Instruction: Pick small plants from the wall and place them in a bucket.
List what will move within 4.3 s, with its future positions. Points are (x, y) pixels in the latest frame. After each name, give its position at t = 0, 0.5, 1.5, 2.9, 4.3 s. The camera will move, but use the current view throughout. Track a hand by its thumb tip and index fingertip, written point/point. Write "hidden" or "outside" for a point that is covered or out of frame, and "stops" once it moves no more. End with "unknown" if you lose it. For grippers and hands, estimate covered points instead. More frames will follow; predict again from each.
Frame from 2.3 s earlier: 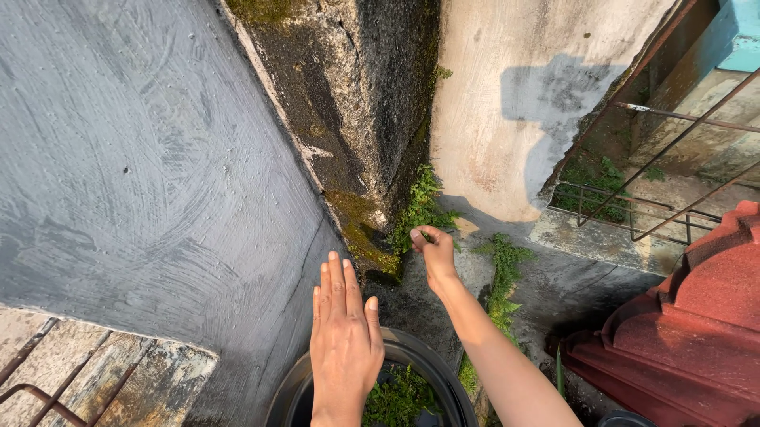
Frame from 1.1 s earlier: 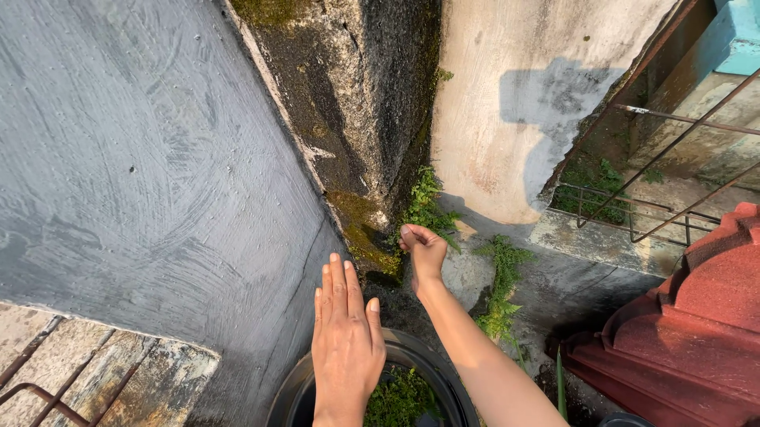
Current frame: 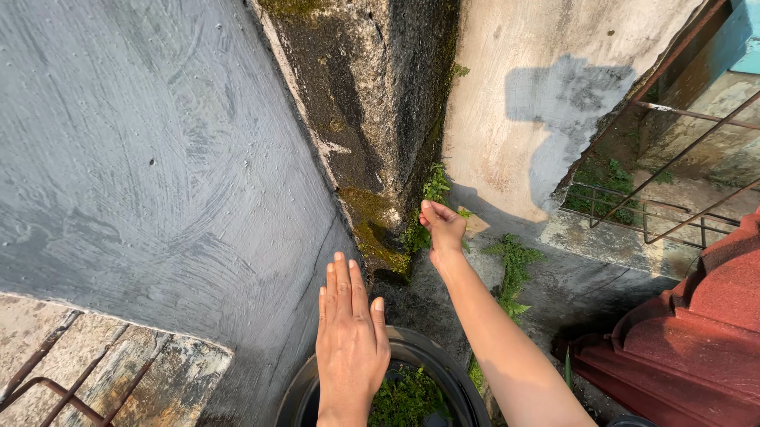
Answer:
right hand: (425, 203)/(424, 203) (422, 228)/(420, 224) (409, 247)/(405, 246) (437, 233)/(432, 232) (407, 258)/(411, 259)

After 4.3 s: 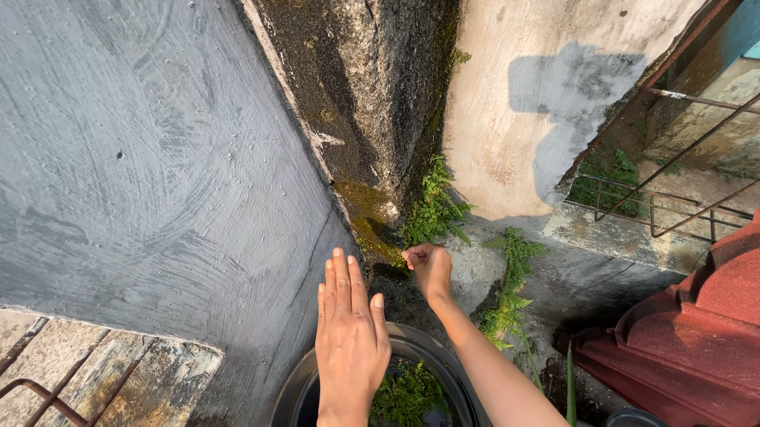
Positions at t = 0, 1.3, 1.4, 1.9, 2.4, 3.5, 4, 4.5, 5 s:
left hand: (377, 295)/(347, 260) (376, 295)/(347, 260) (376, 295)/(347, 260) (379, 295)/(350, 260) (384, 290)/(357, 254) (385, 280)/(356, 244) (387, 275)/(358, 238) (388, 275)/(360, 239) (392, 276)/(365, 238)
right hand: (406, 252)/(410, 253) (420, 241)/(419, 238) (425, 240)/(423, 237) (422, 235)/(422, 231) (424, 235)/(419, 235) (422, 308)/(414, 301) (416, 226)/(417, 225) (423, 261)/(420, 259) (433, 271)/(433, 262)

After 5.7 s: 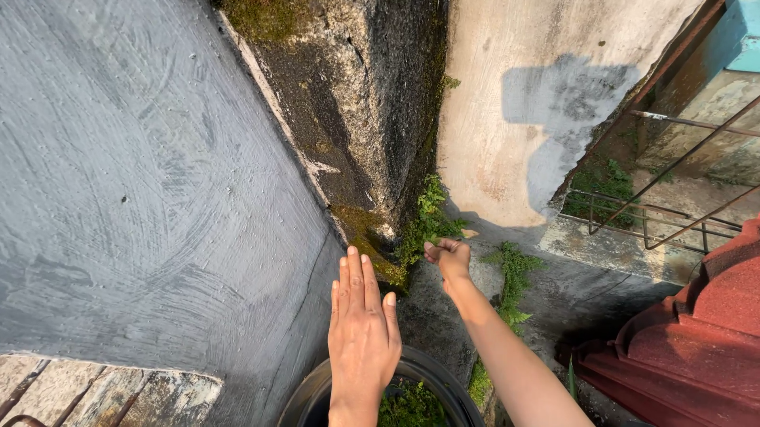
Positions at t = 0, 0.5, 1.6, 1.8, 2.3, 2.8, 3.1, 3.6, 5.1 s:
black plastic bucket: (382, 399) (382, 399) (382, 399) (385, 420) (403, 395) (399, 383) stops
bunch of small green sprigs: hidden hidden hidden hidden hidden hidden (422, 245) (440, 265) (431, 253)
left hand: (388, 294)/(361, 258) (392, 296)/(365, 261) (385, 304)/(355, 268) (384, 305)/(355, 269) (378, 313)/(349, 280) (375, 310)/(346, 277) (370, 310)/(342, 277) (373, 309)/(344, 277) (380, 305)/(352, 270)
right hand: (426, 244)/(433, 255) (415, 261)/(413, 260) (434, 402)/(424, 373) (437, 390)/(432, 346) (448, 330)/(445, 316) (423, 239)/(422, 233) (422, 241)/(422, 238) (442, 268)/(438, 264) (432, 251)/(427, 251)

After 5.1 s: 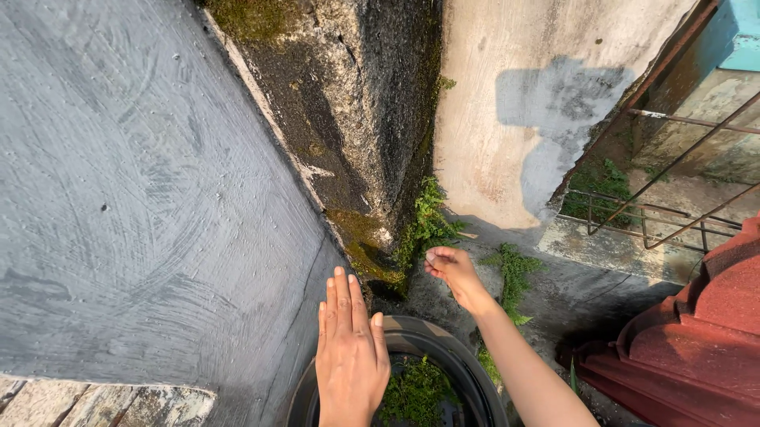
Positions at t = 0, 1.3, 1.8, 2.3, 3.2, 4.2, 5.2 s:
bunch of small green sprigs: (427, 259) (416, 262) (408, 250) (399, 251) (396, 407) hidden hidden
left hand: (376, 314)/(346, 279) (374, 316)/(344, 283) (374, 316)/(343, 282) (374, 317)/(342, 283) (380, 365)/(341, 321) (411, 415)/(363, 361) outside/(425, 423)
right hand: (429, 256)/(424, 256) (417, 260)/(416, 259) (412, 247)/(410, 241) (398, 252)/(400, 251) (397, 423)/(411, 423) (557, 400)/(545, 348) (599, 382)/(584, 332)

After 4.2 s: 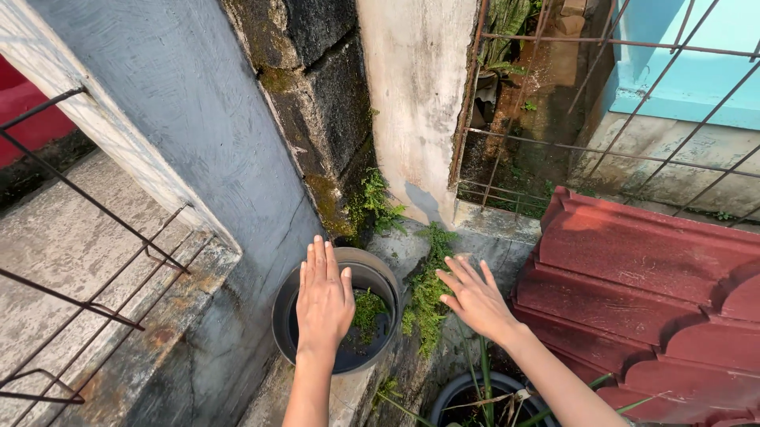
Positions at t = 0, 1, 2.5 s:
left hand: (346, 269)/(325, 242) (378, 305)/(354, 280) (360, 258)/(342, 234)
right hand: (443, 297)/(441, 270) (475, 295)/(472, 269) (407, 122)/(408, 130)

